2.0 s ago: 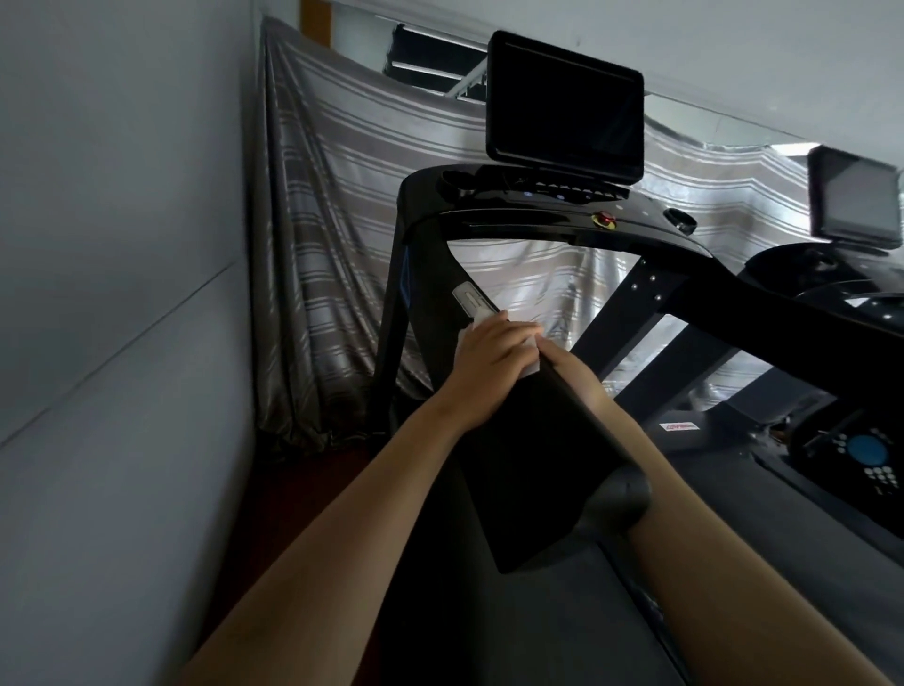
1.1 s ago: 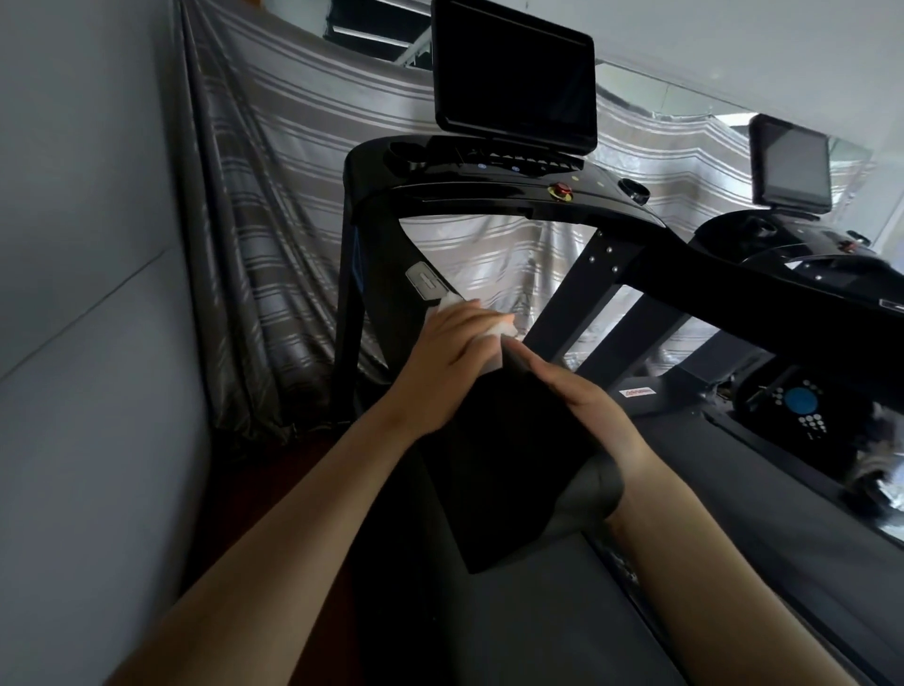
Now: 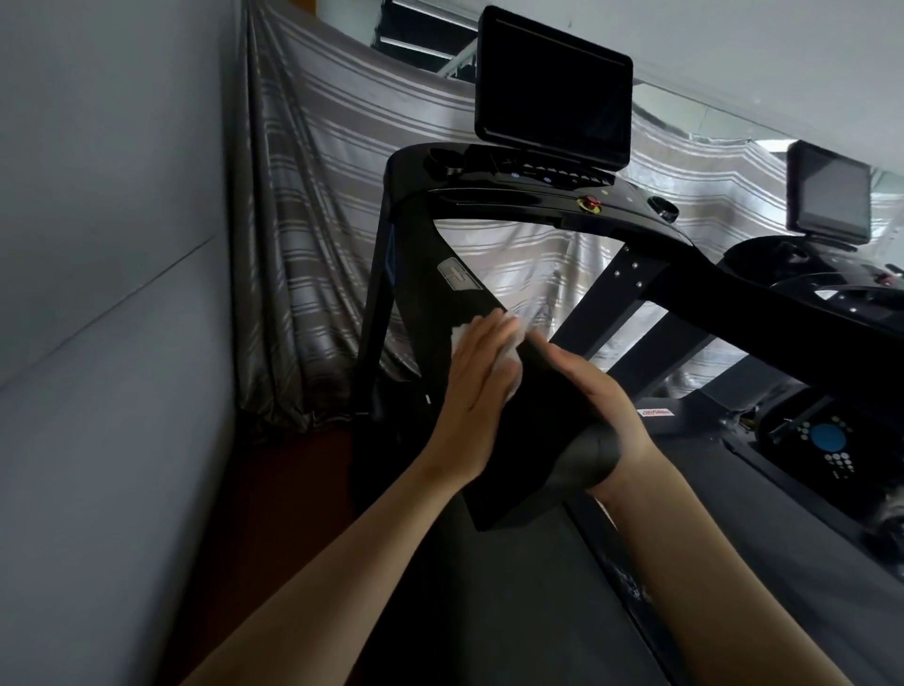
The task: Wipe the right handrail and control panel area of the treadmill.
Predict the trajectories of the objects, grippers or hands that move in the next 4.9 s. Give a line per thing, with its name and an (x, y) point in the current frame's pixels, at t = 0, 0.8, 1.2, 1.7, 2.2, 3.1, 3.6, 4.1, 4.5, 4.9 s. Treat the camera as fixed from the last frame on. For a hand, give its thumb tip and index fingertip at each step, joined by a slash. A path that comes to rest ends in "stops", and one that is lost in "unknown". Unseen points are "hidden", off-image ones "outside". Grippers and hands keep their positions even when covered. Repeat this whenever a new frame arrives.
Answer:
white cleaning wipe: (487, 351) (445, 446) (511, 383) (547, 405) (558, 395) (500, 516) (524, 531) (542, 563) stops
left hand: (510, 355)/(516, 323) (501, 446)/(469, 407) (536, 388)/(530, 335) (579, 428)/(597, 389) (582, 400)/(609, 389) (475, 472)/(473, 460) (520, 468)/(567, 464) (515, 484)/(557, 510) (519, 474)/(562, 503) (524, 479)/(576, 521)
right hand: (539, 346)/(505, 336) (547, 339)/(524, 358) (548, 347)/(501, 346) (565, 338)/(538, 350) (603, 384)/(539, 375) unknown

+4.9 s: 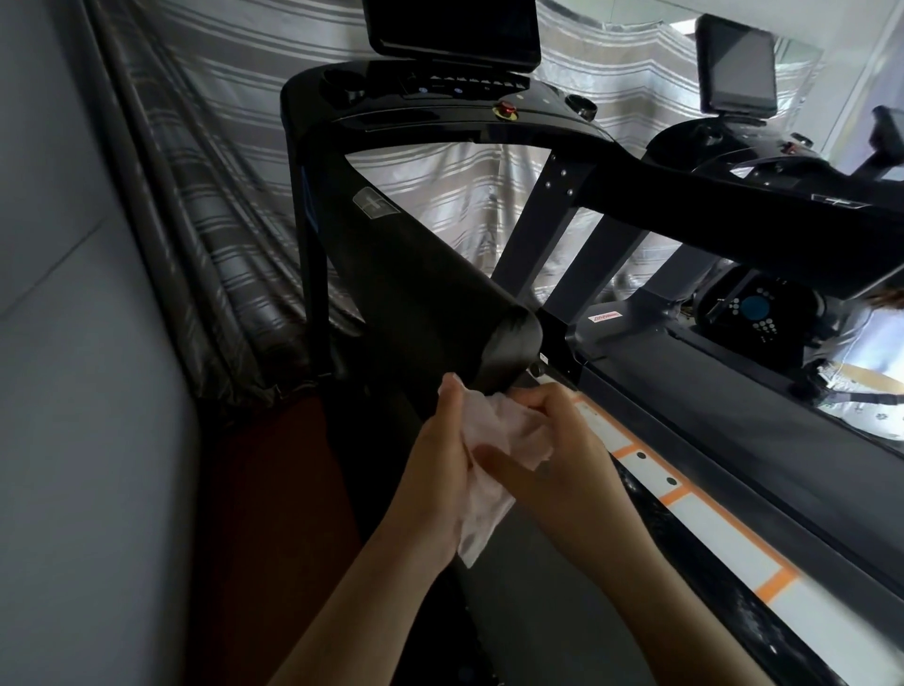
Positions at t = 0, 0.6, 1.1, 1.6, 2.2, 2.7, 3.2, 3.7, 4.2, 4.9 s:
white cleaning wipe: (493, 450) (477, 450) (496, 456) (511, 426) (549, 358) (541, 387) (526, 276) (466, 216) (449, 176) (430, 174)
left hand: (462, 381)/(518, 409) (461, 374)/(507, 419) (451, 420)/(467, 428) (437, 390)/(446, 406) (461, 306)/(463, 327) (475, 340)/(463, 364) (459, 243)/(459, 261) (448, 184)/(452, 195) (427, 145)/(437, 156) (447, 128)/(442, 146)
right hand: (473, 444)/(502, 406) (485, 426)/(493, 425) (469, 443)/(482, 431) (510, 412)/(514, 397) (551, 329)/(565, 336) (542, 371)/(556, 366) (536, 282)/(518, 273) (482, 229)/(495, 203) (449, 186)/(461, 161) (432, 155)/(446, 163)

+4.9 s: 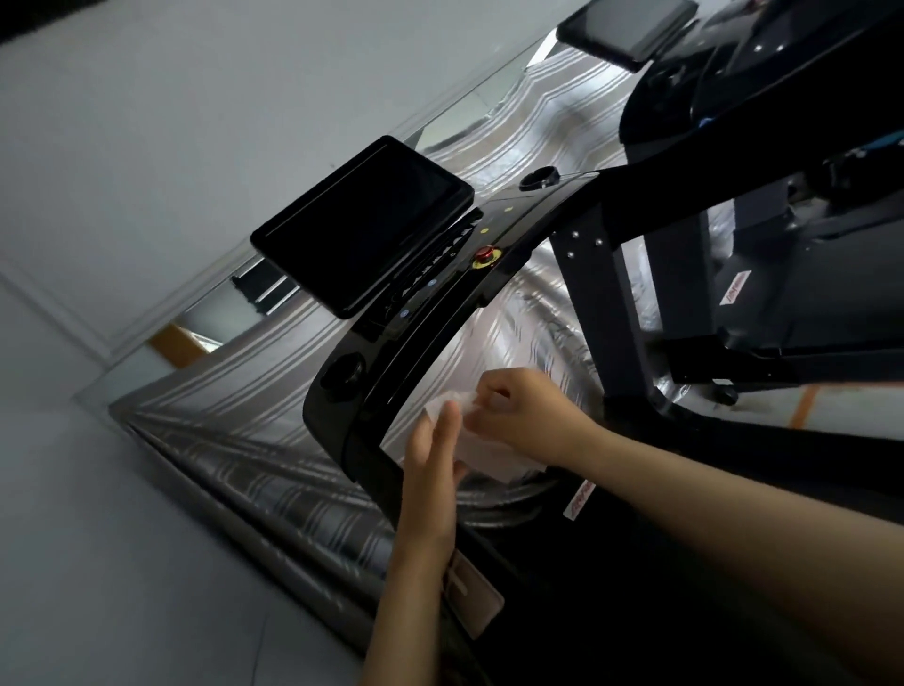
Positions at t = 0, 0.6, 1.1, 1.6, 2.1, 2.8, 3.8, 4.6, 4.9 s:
white cleaning wipe: (484, 444) (478, 431) (482, 452) (472, 455) (452, 469) (374, 452) (412, 484) (431, 486) (441, 504)
left hand: (459, 389)/(467, 389) (429, 419)/(447, 423) (437, 420)/(440, 427) (425, 469)/(432, 454) (393, 475)/(384, 466) (383, 474)/(381, 466) (404, 472)/(375, 466) (397, 462)/(378, 462) (388, 452)/(382, 461)
right hand: (467, 415)/(491, 417) (498, 382)/(500, 396) (474, 438)/(481, 443) (459, 434)/(450, 444) (436, 450)/(432, 463) (378, 437)/(356, 438) (406, 473)/(392, 474) (436, 468)/(408, 484) (431, 490)/(417, 493)

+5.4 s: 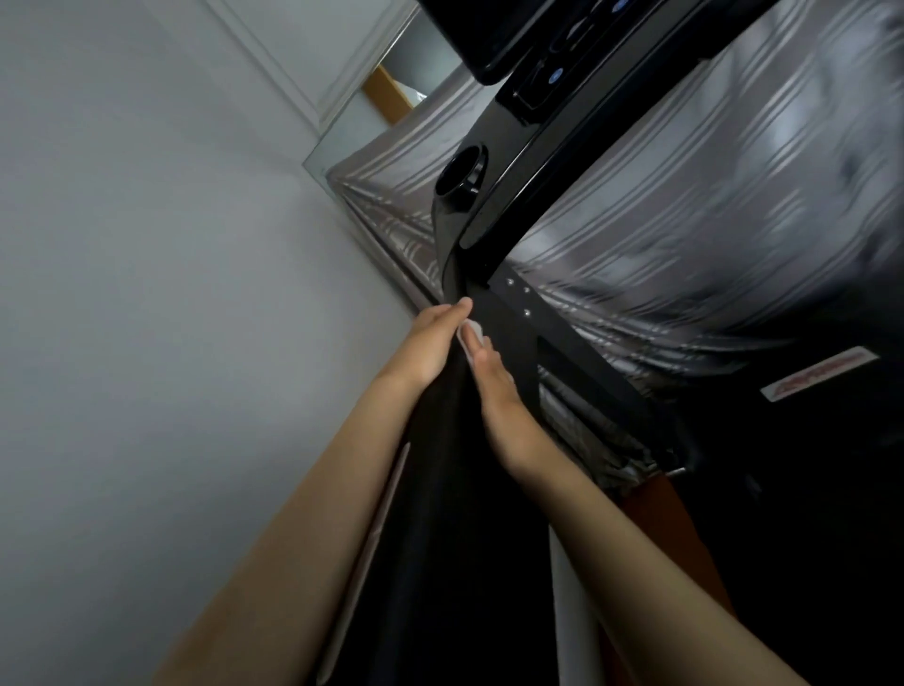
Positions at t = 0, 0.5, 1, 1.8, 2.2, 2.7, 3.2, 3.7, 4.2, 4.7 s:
white cleaning wipe: (472, 337) (476, 376) (493, 368) (521, 411) (475, 383) (497, 386) (485, 408) (480, 401) (502, 415) (517, 434)
left hand: (472, 306)/(476, 333) (472, 356)/(456, 332) (465, 361)/(455, 331) (463, 360)/(453, 331) (475, 336)/(467, 339) (461, 363)/(455, 334) (450, 356)/(452, 335) (458, 361)/(456, 335) stops
right hand: (479, 345)/(470, 313) (481, 360)/(454, 340) (494, 353)/(477, 334) (514, 399)/(511, 385) (470, 387)/(458, 345) (495, 385)/(487, 360) (471, 416)/(474, 376) (463, 412)/(445, 373) (493, 432)/(483, 392) (510, 448)/(503, 405)

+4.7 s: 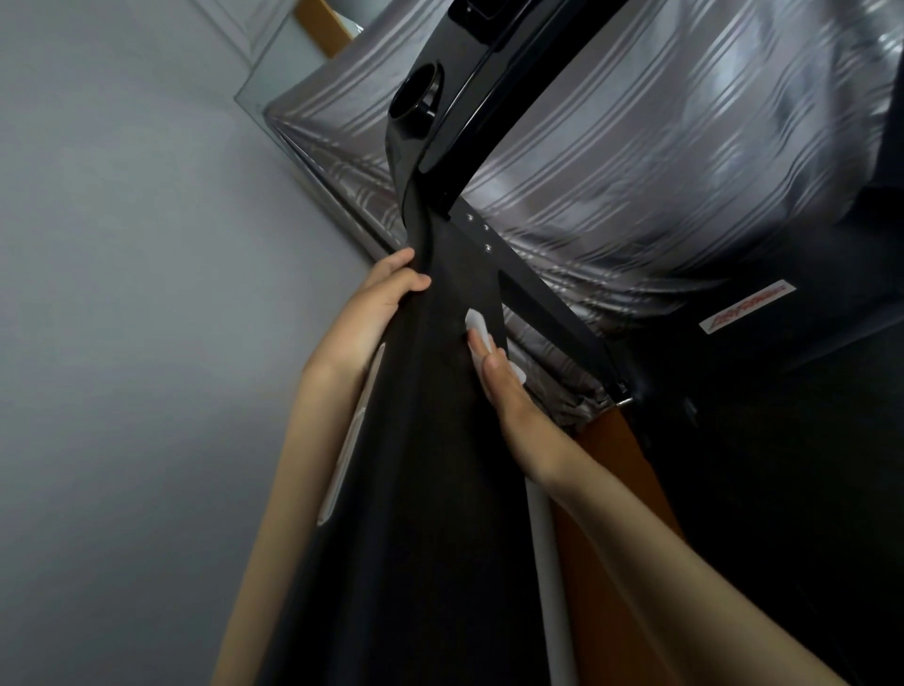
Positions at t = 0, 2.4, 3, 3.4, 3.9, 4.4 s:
white cleaning wipe: (484, 341) (388, 360) (390, 353) (383, 347) (483, 402) (494, 451)
left hand: (420, 281)/(418, 252) (422, 278)/(415, 259) (426, 350)/(412, 311) (408, 322)/(438, 331) (422, 349)/(405, 300) (418, 350)/(407, 298)
right hand: (479, 351)/(469, 319) (414, 340)/(364, 383) (393, 362)/(346, 352) (407, 372)/(359, 335) (482, 392)/(463, 360) (477, 509)/(469, 437)

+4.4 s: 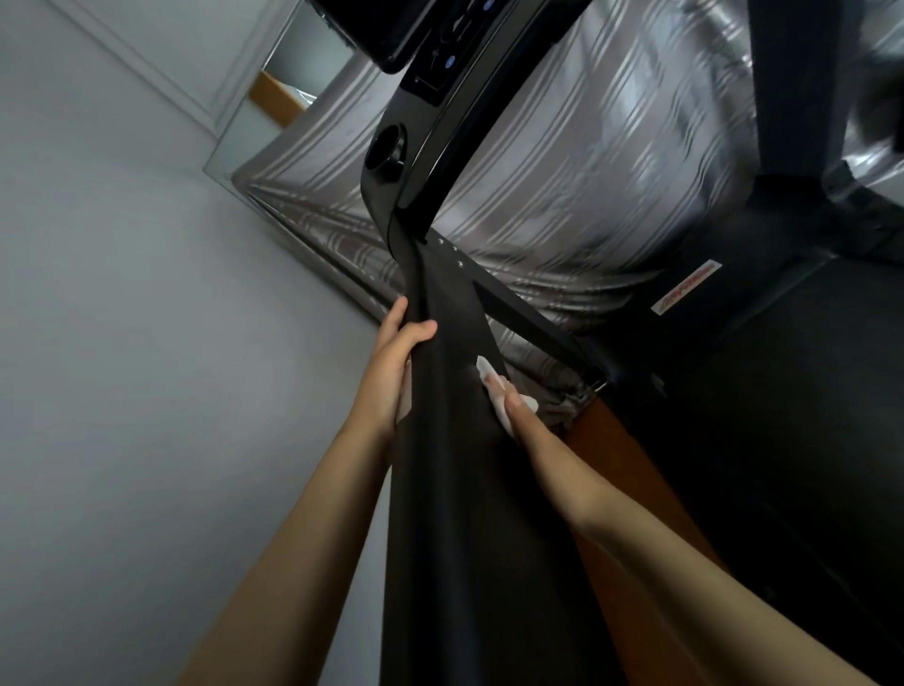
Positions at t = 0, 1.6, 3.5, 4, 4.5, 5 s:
white cleaning wipe: (500, 393) hidden hidden (481, 508) (533, 494) outside

